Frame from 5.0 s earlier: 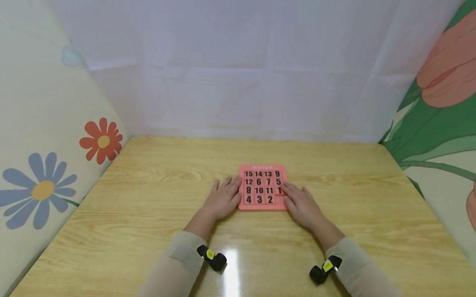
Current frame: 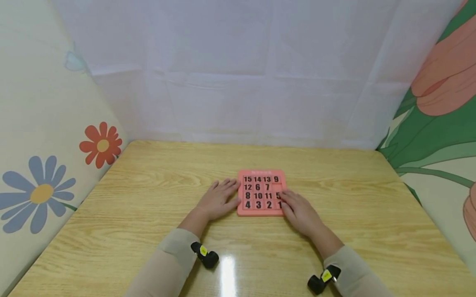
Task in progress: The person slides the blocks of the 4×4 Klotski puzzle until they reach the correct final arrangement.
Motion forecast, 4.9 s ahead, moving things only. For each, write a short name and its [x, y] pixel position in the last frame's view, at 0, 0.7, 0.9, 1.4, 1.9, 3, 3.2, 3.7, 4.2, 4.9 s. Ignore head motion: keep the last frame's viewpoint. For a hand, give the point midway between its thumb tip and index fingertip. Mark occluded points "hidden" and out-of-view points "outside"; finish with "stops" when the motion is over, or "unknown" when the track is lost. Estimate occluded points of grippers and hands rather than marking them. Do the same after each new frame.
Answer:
right hand: [264, 197] [261, 183] [259, 182] [259, 185] [261, 190] unknown

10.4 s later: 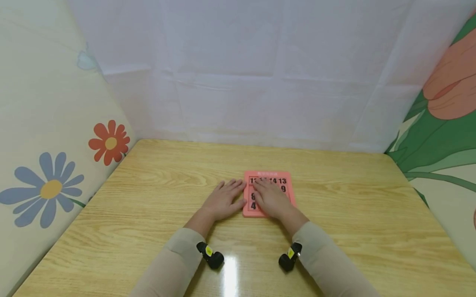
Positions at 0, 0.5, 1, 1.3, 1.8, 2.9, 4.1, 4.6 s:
pink number 8 tile: [254, 196] [254, 196] [254, 196] [253, 196] [253, 195] [254, 188] stops

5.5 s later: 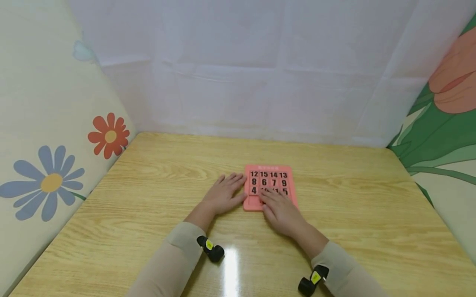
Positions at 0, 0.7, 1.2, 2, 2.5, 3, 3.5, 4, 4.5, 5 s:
pink number 2 tile: hidden hidden hidden [274, 201] [274, 201] [268, 201] stops
right hand: [245, 199] [250, 205] [243, 205] [252, 206] [259, 207] [252, 207] unknown

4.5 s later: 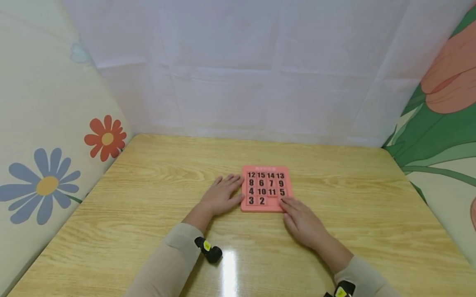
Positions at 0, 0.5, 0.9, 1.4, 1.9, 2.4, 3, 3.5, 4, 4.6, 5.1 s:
right hand: [265, 207] [259, 207] [256, 207] [263, 198] [265, 194] [266, 201] [267, 200] [265, 188] [264, 190] [263, 195] [266, 191]

